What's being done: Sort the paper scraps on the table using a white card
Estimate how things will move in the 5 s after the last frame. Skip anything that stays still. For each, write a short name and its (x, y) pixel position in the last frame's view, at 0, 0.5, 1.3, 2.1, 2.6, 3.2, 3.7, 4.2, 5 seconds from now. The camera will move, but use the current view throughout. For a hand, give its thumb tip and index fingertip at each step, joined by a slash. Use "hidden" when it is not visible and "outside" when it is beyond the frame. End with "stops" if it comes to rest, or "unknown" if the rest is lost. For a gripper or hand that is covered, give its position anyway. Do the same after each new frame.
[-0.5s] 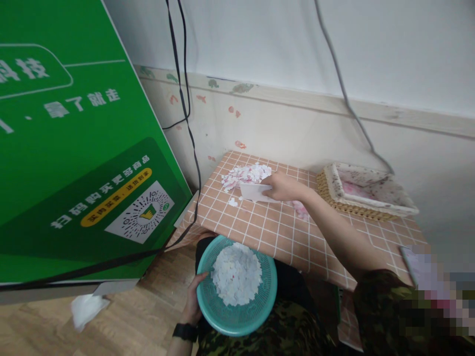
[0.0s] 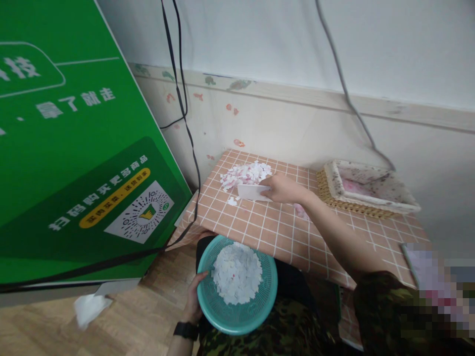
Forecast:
white card: (253, 192) (259, 201) (255, 207) (235, 225) (295, 207) (259, 203) (242, 194) (248, 202) (249, 199)
teal plastic colander: (237, 284) (237, 285) (237, 284) (237, 284) (237, 284) (237, 284) (224, 280) (225, 280) (234, 286)
left hand: (208, 273)/(211, 274) (207, 272)/(210, 273) (209, 273)/(212, 274) (209, 273)/(212, 273) (210, 272)/(212, 272) (209, 272)/(212, 272) (194, 269)/(197, 268) (195, 269)/(200, 268) (203, 271)/(207, 270)
right hand: (266, 194)/(266, 195) (272, 202)/(273, 205) (269, 208)/(263, 210) (251, 241)/(241, 231) (299, 217)/(296, 216) (272, 209)/(266, 208) (254, 200)/(248, 197) (260, 206)/(254, 204) (262, 202)/(258, 202)

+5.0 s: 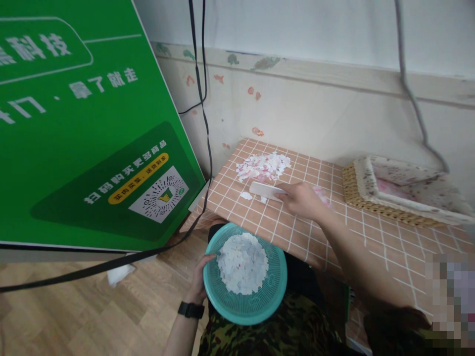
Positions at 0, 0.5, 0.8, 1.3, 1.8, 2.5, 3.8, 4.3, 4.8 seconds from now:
white card: (266, 191) (265, 192) (263, 192) (263, 195) (266, 197) (258, 220) (264, 197) (245, 218) (258, 226)
teal plastic colander: (245, 274) (249, 274) (249, 274) (248, 274) (249, 274) (247, 274) (233, 264) stops
small clump of white paper scraps: (246, 196) (246, 196) (246, 196) (246, 196) (246, 196) (246, 196) (246, 196) (238, 228) hidden
left hand: (216, 256)/(219, 256) (221, 257)/(225, 258) (220, 257)/(225, 259) (220, 257)/(225, 258) (220, 257)/(225, 257) (221, 258)/(225, 259) (206, 249)/(209, 249) stops
right hand: (280, 195)/(276, 195) (278, 195)/(274, 194) (276, 195)/(272, 194) (277, 196)/(273, 198) (282, 202)/(276, 203) (268, 243)/(258, 224) (278, 206)/(271, 201) (263, 231)/(252, 221) (271, 233)/(261, 227)

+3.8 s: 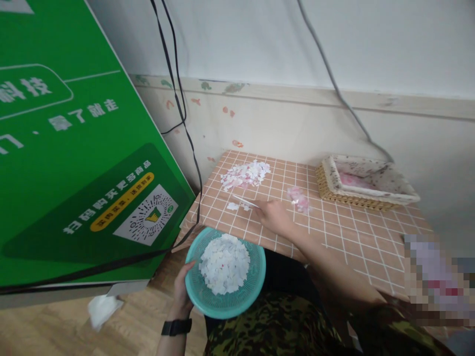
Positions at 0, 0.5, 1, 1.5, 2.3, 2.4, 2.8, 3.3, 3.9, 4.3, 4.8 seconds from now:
white card: (246, 203) (230, 225) (242, 230) (263, 190) (257, 177) (255, 179) (258, 178) (258, 179) (251, 180) stops
teal plastic colander: (225, 273) (225, 271) (227, 271) (231, 274) (240, 281) (245, 288) (256, 290) (266, 290) stops
small clump of white paper scraps: (233, 207) (226, 235) hidden hidden hidden hidden hidden hidden hidden hidden hidden
left hand: (197, 263)/(200, 262) (196, 259)/(201, 258) (197, 260)/(202, 259) (202, 276)/(207, 263) (212, 274)/(217, 273) (214, 276)/(219, 277) (224, 280)/(226, 285) (230, 278)/(234, 285) (232, 278)/(236, 283) stops
right hand: (259, 209)/(253, 206) (247, 234)/(237, 227) (254, 234)/(245, 230) (273, 191)/(270, 187) (266, 176)/(262, 175) (265, 178)/(259, 176) (267, 177)/(264, 176) (265, 178)/(260, 176) (262, 178)/(256, 177) stops

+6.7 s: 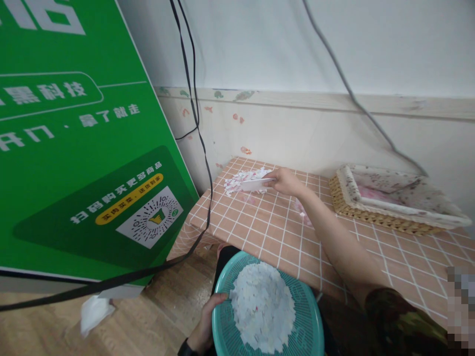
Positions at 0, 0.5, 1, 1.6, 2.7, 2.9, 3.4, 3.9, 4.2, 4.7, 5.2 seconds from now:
white card: (255, 185) (254, 185) (255, 187) (257, 187) (260, 183) (263, 186) (261, 196) (267, 202) (261, 205) (258, 202) (262, 211)
teal plastic colander: (267, 315) (267, 316) (267, 315) (264, 314) (259, 311) (249, 307) (236, 303) (231, 298) (232, 297) (230, 295) (227, 297)
left hand: (226, 293)/(231, 301) (226, 293)/(231, 300) (226, 293)/(232, 300) (224, 292)/(230, 299) (222, 290)/(228, 295) (217, 289)/(221, 291) (205, 290)/(210, 288) (202, 287)/(207, 284) (201, 286)/(207, 283) (199, 286)/(205, 281) (195, 283)/(200, 278)
right hand: (267, 184)/(261, 184) (265, 185)/(258, 184) (266, 185)/(259, 185) (267, 186)/(262, 186) (268, 183)/(264, 181) (272, 189)/(268, 186) (271, 203)/(265, 197) (279, 209)/(274, 205) (274, 209)/(268, 205) (270, 208)/(265, 207) (276, 214)/(271, 213)

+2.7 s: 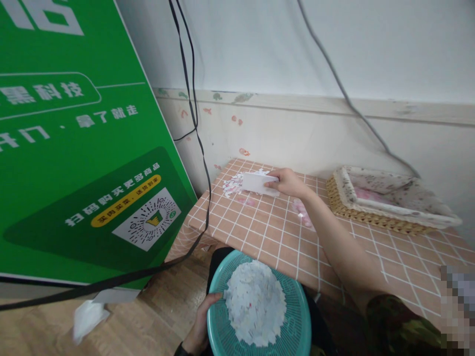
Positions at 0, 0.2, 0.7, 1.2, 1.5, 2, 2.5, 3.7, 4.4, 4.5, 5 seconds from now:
white card: (259, 184) (262, 187) (260, 196) (266, 203) (260, 206) (257, 203) (261, 212) (266, 224) (261, 212) (256, 213) (259, 197)
teal plastic colander: (258, 311) (249, 308) (235, 305) (230, 299) (231, 299) (229, 297) (226, 299) stops
left hand: (221, 291)/(228, 296) (216, 290)/(220, 293) (204, 292)/(209, 290) (201, 289)/(206, 286) (200, 288)/(206, 285) (198, 288)/(204, 282) (194, 285)/(199, 280) (192, 280)/(197, 276) stops
right hand: (267, 184)/(263, 182) (271, 190)/(267, 187) (270, 203)/(263, 198) (278, 210)/(272, 206) (273, 210)/(267, 206) (269, 209)/(264, 207) (275, 214)/(270, 214) (275, 221)/(272, 210) (268, 210)/(267, 199) (264, 212)/(262, 200) (264, 197)/(266, 186)

